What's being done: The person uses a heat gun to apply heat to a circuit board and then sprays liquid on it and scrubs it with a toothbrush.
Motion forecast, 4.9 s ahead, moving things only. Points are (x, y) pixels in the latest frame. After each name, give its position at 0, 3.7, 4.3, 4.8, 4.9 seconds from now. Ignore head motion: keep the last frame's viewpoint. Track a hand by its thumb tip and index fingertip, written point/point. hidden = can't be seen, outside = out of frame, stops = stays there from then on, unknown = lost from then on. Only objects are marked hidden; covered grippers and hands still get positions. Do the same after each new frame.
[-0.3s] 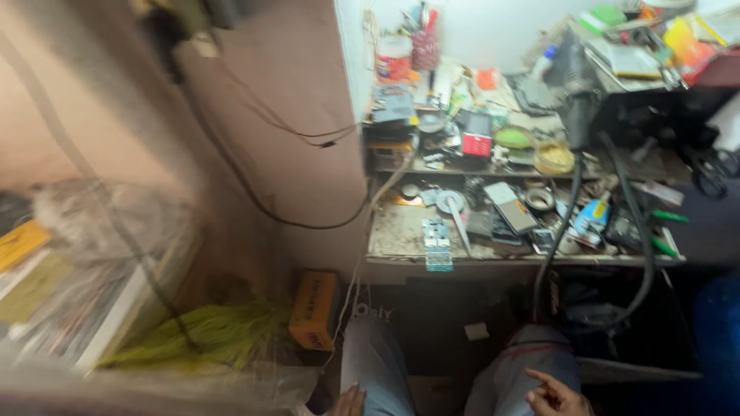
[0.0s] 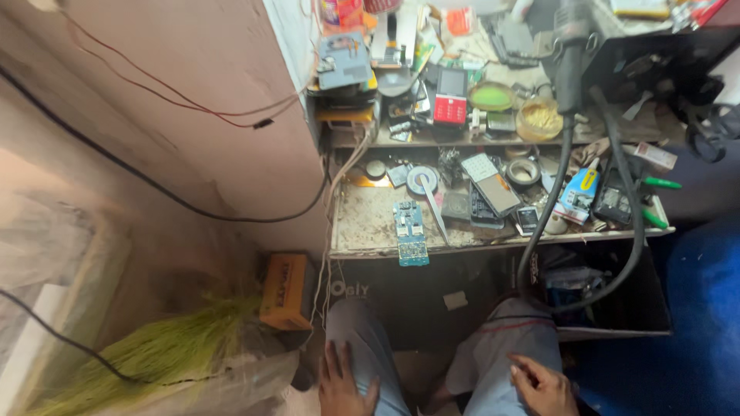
black and grey heat gun: (571, 46) (591, 39) (499, 317) (600, 313) (600, 285)
left hand: (375, 378)/(342, 341) (390, 353)/(391, 336) (528, 348)/(539, 317) outside/(514, 345) (459, 409)/(444, 355)
right hand: (514, 370)/(513, 357) (603, 85)/(640, 66) (530, 403)/(569, 415) (631, 350)/(629, 324) (619, 306)/(627, 280)

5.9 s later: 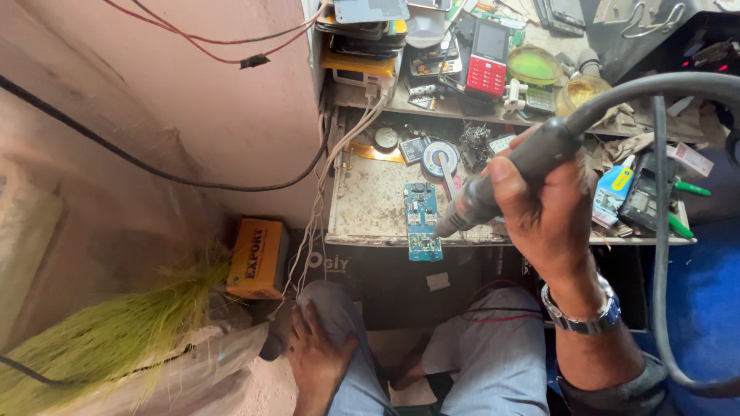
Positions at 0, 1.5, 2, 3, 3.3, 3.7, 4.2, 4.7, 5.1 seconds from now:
black and grey heat gun: (506, 178) (492, 167) (475, 164) (457, 161) (462, 158) (455, 164) (462, 164) (476, 167) (480, 171)
right hand: (495, 163)/(512, 150) (472, 156)/(493, 142) (452, 157)/(476, 137) (435, 154)/(454, 135) (437, 153)/(457, 135) (432, 156)/(456, 137) (437, 156)/(461, 138) (449, 159)/(471, 142) (457, 159)/(482, 138)

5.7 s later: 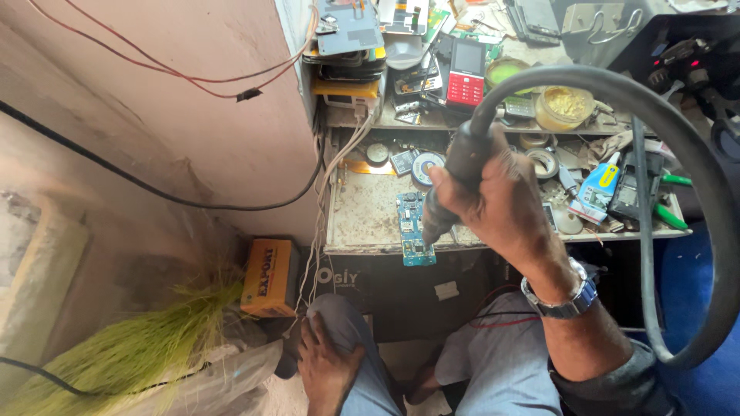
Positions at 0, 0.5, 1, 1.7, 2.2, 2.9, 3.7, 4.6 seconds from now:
black and grey heat gun: (458, 176) (456, 179) (455, 179) (451, 179) (450, 180) (439, 178) (439, 173) (453, 175)
right hand: (434, 170)/(455, 154) (434, 171)/(456, 155) (432, 171)/(453, 155) (427, 173)/(450, 154) (428, 171)/(448, 153) (416, 170)/(440, 155) (413, 171)/(435, 152) (426, 173)/(447, 156)

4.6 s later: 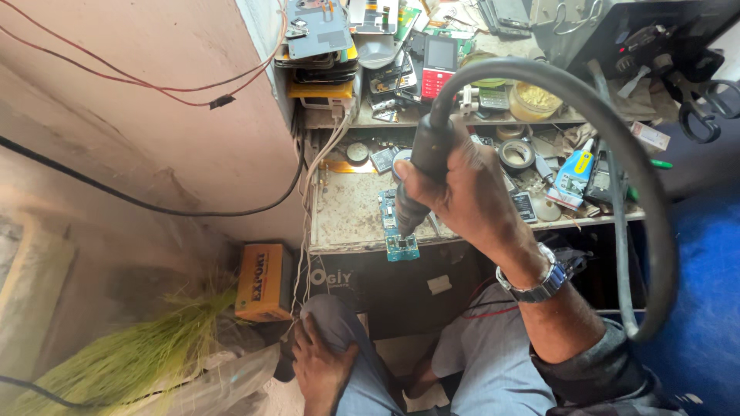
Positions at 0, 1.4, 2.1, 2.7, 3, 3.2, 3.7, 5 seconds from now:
black and grey heat gun: (425, 169) (436, 163) (434, 165) (422, 173) (420, 173) (416, 171) (409, 173) (428, 165)
right hand: (398, 169)/(418, 151) (409, 162)/(433, 141) (406, 163)/(429, 144) (398, 168)/(422, 154) (396, 167)/(419, 147) (393, 165)/(416, 147) (383, 168)/(405, 149) (399, 165)/(422, 146)

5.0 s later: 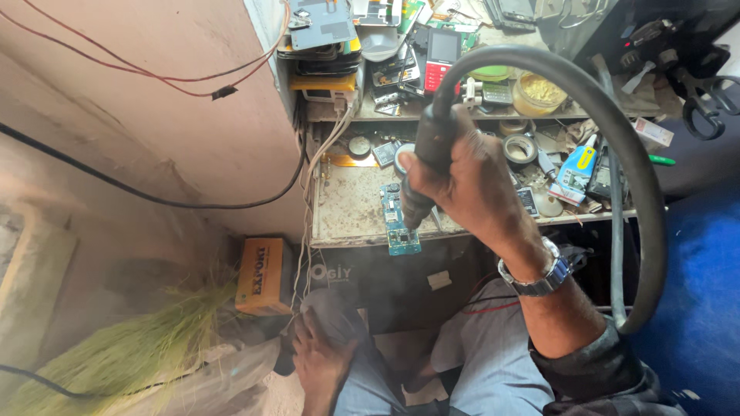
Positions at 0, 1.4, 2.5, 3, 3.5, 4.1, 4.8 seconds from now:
black and grey heat gun: (430, 159) (421, 163) (426, 162) (415, 158) (436, 163) (621, 57) outside
left hand: (355, 342)/(305, 306) (356, 342)/(304, 308) (354, 342)/(303, 309) (356, 342)/(305, 306) (355, 343)/(304, 309) (353, 347)/(303, 308) (355, 328)/(305, 300)
right hand: (401, 159)/(424, 140) (394, 161)/(417, 141) (400, 159)/(421, 138) (388, 160)/(411, 140) (417, 153)/(438, 133) (667, 87)/(632, 72) (621, 13)/(595, 13)

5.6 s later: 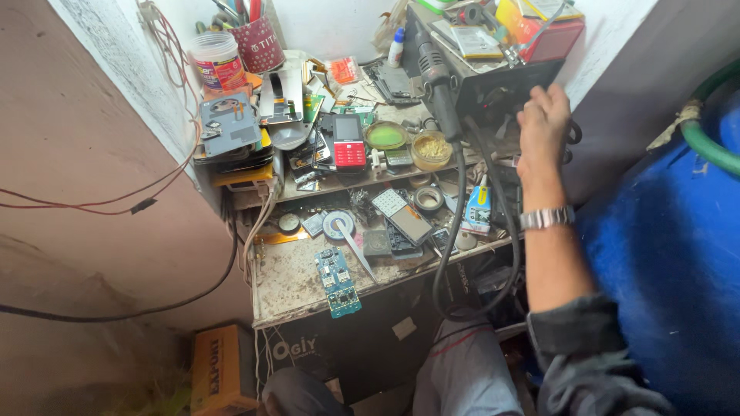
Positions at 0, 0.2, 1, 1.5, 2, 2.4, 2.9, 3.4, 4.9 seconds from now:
blue circuit board: (336, 282) (336, 282) (336, 282) (336, 282) (336, 282) (336, 282) (336, 282) (336, 282) (316, 266)
left hand: (321, 390)/(268, 370) (322, 405)/(268, 380) outside/(266, 394) outside/(270, 394) outside/(270, 395) outside/(268, 393) outside/(273, 396) (301, 282)/(320, 262) (311, 291)/(280, 247)
right hand: (528, 107)/(545, 85) (524, 108)/(537, 77) (512, 133)/(513, 115) (467, 378)/(465, 364) (468, 373)/(468, 364) (464, 366)/(465, 357) (458, 364)/(458, 355) (460, 347)/(460, 338) outside

